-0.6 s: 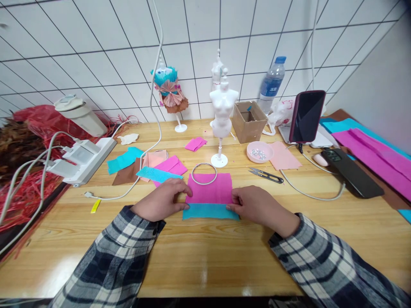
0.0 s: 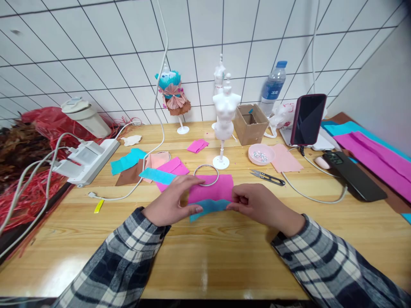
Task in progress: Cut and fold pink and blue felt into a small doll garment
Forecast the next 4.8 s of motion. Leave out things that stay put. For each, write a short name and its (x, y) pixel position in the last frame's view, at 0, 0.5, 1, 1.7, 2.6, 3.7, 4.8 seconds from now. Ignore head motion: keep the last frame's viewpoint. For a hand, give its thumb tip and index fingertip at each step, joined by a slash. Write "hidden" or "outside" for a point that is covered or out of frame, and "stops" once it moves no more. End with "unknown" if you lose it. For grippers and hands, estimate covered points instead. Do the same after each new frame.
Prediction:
blue felt strip: (212, 206) (220, 208) (223, 203) (217, 196) (218, 193) (218, 189) (233, 194)
thin white tape roll: (206, 175) (206, 175) (206, 176) (205, 174) (188, 167) (189, 170) (164, 154)
pink felt rectangle: (213, 188) (211, 191) (214, 187) (214, 187) (214, 187) (211, 173) (200, 162)
left hand: (202, 208)/(206, 186) (197, 187)/(203, 181) (203, 185)/(202, 185) (203, 184)/(202, 184) (190, 171)/(187, 171) (193, 178)/(193, 168) (168, 158)/(163, 146)
right hand: (228, 206)/(238, 206) (239, 192)/(238, 188) (226, 210)/(218, 209) (218, 205)/(210, 198) (221, 205)/(210, 197) (226, 203)/(219, 200) (205, 223)/(199, 199)

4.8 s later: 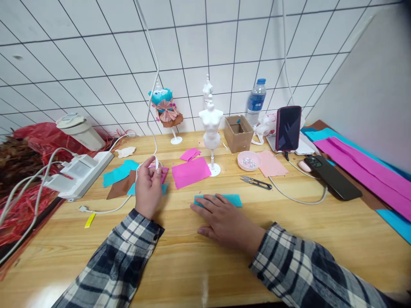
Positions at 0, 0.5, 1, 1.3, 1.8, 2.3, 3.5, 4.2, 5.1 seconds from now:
thin white tape roll: (157, 165) (205, 191) (199, 192) (198, 192) (190, 187) (180, 191) (149, 171) (163, 181) (163, 181)
white strip of tape backing: hidden hidden hidden hidden (210, 191) (211, 195) (220, 183) (210, 209) (218, 194)
left hand: (161, 169)/(157, 158) (202, 204)/(202, 202) (206, 209)/(207, 204) (207, 208)/(207, 203) (188, 197)/(191, 197) (182, 195)/(181, 199) (151, 173)/(151, 175) (191, 201)/(195, 213) (200, 192)/(198, 198)
right hand: (197, 231)/(191, 207) (216, 202)/(213, 182) (211, 203)/(208, 194) (213, 200)/(213, 201) (227, 188)/(228, 194) (237, 193)/(240, 196) (242, 187)/(244, 193) (227, 203)/(232, 205) (240, 195)/(239, 197)

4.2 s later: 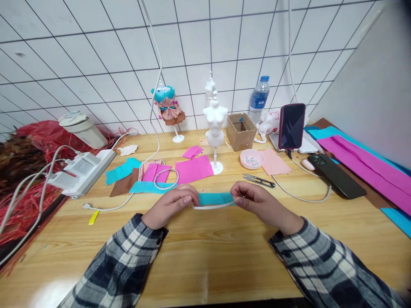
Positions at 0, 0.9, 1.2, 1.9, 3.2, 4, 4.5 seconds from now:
blue felt strip: (216, 198) (216, 198) (216, 198) (216, 198) (216, 198) (216, 198) (197, 203)
white strip of tape backing: (214, 206) (221, 192) (220, 193) (221, 194) (218, 195) (213, 196) (207, 192)
left hand: (195, 198)/(199, 210) (203, 189)/(201, 196) (205, 190)/(201, 196) (205, 190)/(201, 195) (206, 193)/(199, 196) (203, 194)/(193, 198) (191, 183)/(185, 192)
right hand: (232, 200)/(236, 203) (243, 193)/(242, 195) (243, 193)/(242, 196) (243, 193)/(242, 197) (236, 196)/(242, 190) (223, 189)/(222, 186) (206, 194)/(208, 194)

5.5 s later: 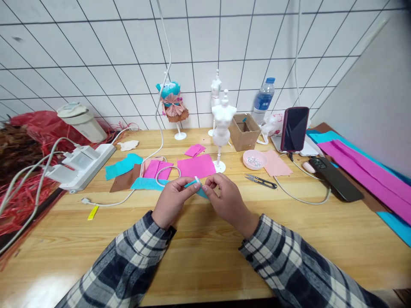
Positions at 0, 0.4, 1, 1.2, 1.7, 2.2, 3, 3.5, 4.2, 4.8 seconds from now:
blue felt strip: (200, 189) (195, 197) (220, 175) (216, 180) (212, 180) (211, 183) (212, 182) stops
white strip of tape backing: (197, 180) (198, 190) (221, 171) (218, 176) (215, 180) stops
left hand: (202, 185)/(201, 186) (186, 173)/(184, 173) (201, 183)/(207, 186) (220, 197)/(218, 192) (214, 193)/(211, 196) (214, 196)/(214, 197) stops
right hand: (204, 186)/(205, 188) (207, 199)/(206, 203) (218, 182)/(220, 170) (217, 183)/(223, 170) (221, 179)/(224, 172) (217, 193)/(214, 194) stops

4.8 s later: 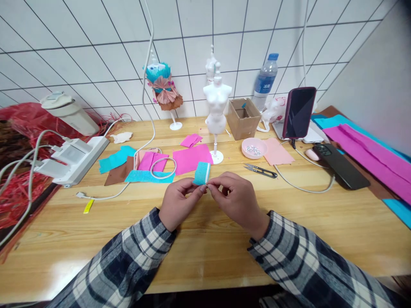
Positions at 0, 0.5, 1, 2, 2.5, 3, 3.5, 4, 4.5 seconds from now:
right hand: (210, 187)/(207, 186) (209, 188)/(205, 186) (210, 187)/(208, 187) (213, 188)/(213, 189) (210, 187)/(209, 186) (210, 184)/(210, 186) (211, 186)/(210, 184) (210, 188)/(212, 189) (217, 176)/(220, 179)

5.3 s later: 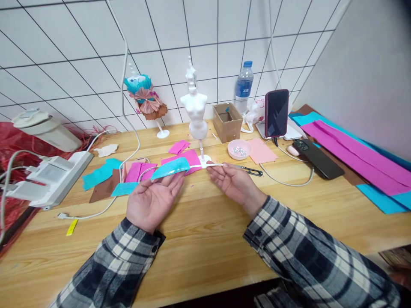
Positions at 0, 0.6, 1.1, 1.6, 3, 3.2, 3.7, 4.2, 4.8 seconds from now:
blue felt strip: (171, 168) (168, 162) (163, 164) (177, 178) (187, 176) (186, 176) (197, 194) (198, 206) (198, 212)
white strip of tape backing: (205, 165) (216, 160) (218, 175) (210, 179) hidden hidden (188, 174) stops
left hand: (155, 179)/(157, 175) (143, 177)/(142, 175) (139, 175)/(140, 171) (158, 182)/(168, 169) (159, 183)/(161, 179) (159, 182)/(161, 177) (133, 170)/(146, 172) (203, 218)/(206, 190) (205, 220)/(202, 224)
right hand: (221, 166)/(222, 164) (234, 158)/(236, 160) (237, 164)/(237, 164) (217, 174)/(207, 157) (215, 180)/(220, 176) (215, 180)/(215, 171) (212, 199)/(209, 182) (206, 215)/(211, 198) (206, 217)/(205, 196)

